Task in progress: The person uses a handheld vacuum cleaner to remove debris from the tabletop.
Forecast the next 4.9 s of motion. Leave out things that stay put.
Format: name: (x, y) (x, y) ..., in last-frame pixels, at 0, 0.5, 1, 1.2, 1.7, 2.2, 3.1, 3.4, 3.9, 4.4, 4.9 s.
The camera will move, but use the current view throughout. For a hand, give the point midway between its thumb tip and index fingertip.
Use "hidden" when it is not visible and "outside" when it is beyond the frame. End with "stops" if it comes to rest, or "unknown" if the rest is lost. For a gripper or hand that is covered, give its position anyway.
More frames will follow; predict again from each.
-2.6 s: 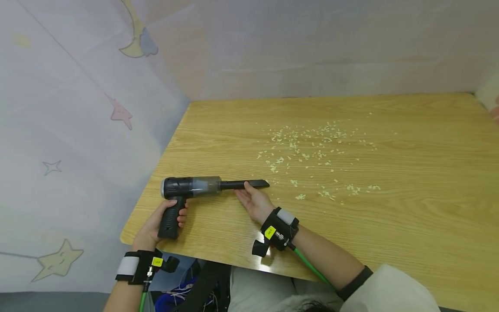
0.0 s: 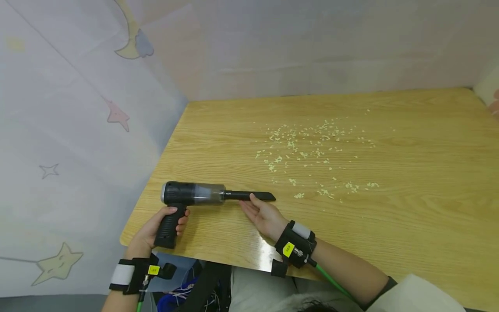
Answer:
black handheld vacuum cleaner: (200, 194) (203, 187) (202, 185) (204, 184) (193, 189) (197, 193) (207, 180) (207, 178) (203, 176) (203, 175) (197, 175)
left hand: (187, 213) (192, 207) (191, 203) (192, 201) (182, 208) (185, 211) (198, 198) (199, 196) (198, 194) (197, 192) (192, 192)
right hand: (255, 198) (257, 188) (254, 183) (255, 181) (247, 187) (251, 194) (256, 174) (257, 171) (253, 167) (250, 164) (245, 163)

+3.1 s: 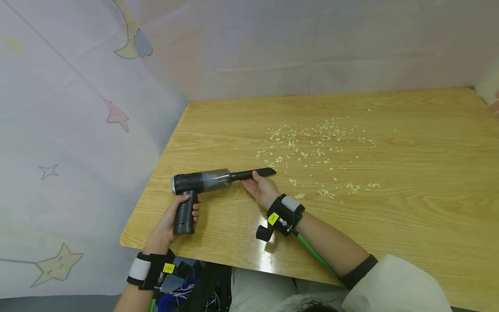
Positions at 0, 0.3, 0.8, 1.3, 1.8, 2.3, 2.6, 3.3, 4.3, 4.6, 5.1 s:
black handheld vacuum cleaner: (207, 180) (207, 178) (203, 177) (203, 175) (197, 176) (199, 173) (202, 171) (205, 171) (206, 174) (209, 175) (215, 171)
left hand: (198, 198) (199, 196) (198, 195) (197, 193) (192, 193) (195, 189) (198, 187) (200, 187) (200, 190) (202, 191) (208, 187)
right hand: (257, 174) (257, 171) (253, 167) (251, 164) (245, 163) (242, 160) (237, 162) (240, 163) (242, 167) (245, 168) (252, 166)

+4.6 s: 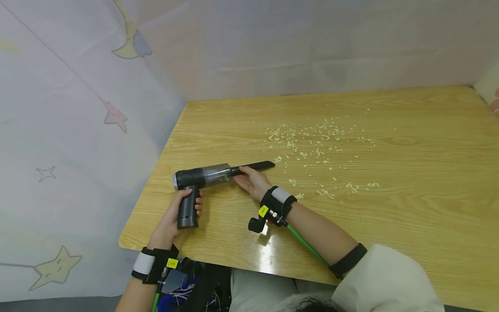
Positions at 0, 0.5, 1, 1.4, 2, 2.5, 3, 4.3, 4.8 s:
black handheld vacuum cleaner: (207, 176) (214, 172) (217, 169) (212, 177) (216, 179) (218, 177) (215, 184) (222, 184) (218, 188)
left hand: (201, 192) (207, 188) (211, 185) (205, 192) (207, 194) (209, 192) (205, 200) (210, 200) (205, 205)
right hand: (244, 169) (252, 166) (254, 164) (250, 171) (253, 173) (255, 173) (255, 182) (262, 185) (259, 191)

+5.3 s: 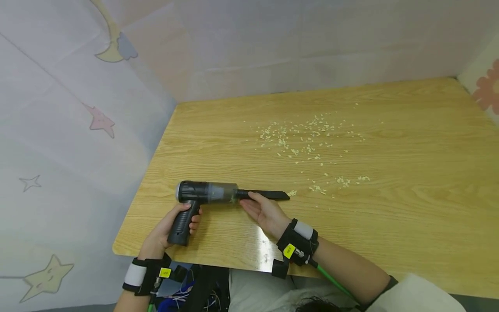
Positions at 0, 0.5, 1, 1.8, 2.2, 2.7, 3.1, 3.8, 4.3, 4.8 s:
black handheld vacuum cleaner: (213, 192) (221, 188) (229, 189) (248, 191) (250, 188) (248, 184) (255, 184) (237, 187) (241, 183) (241, 183)
left hand: (200, 210) (208, 204) (215, 205) (232, 207) (235, 204) (236, 201) (241, 200) (225, 205) (229, 201) (228, 200)
right hand: (255, 195) (262, 191) (271, 196) (292, 202) (292, 196) (292, 190) (297, 190) (280, 192) (283, 187) (281, 186)

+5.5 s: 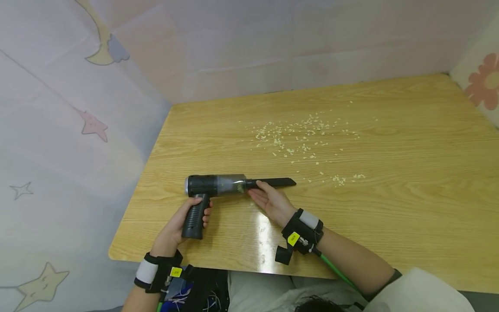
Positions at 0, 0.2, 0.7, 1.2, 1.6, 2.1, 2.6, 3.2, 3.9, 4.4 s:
black handheld vacuum cleaner: (221, 185) (226, 183) (235, 180) (244, 185) (254, 191) (268, 193) (263, 188) (257, 180) (261, 178) (264, 181)
left hand: (211, 202) (216, 201) (225, 198) (233, 202) (241, 208) (255, 209) (251, 205) (248, 198) (252, 195) (253, 197)
right hand: (263, 184) (267, 183) (276, 181) (287, 189) (297, 196) (312, 200) (306, 192) (298, 181) (303, 179) (306, 183)

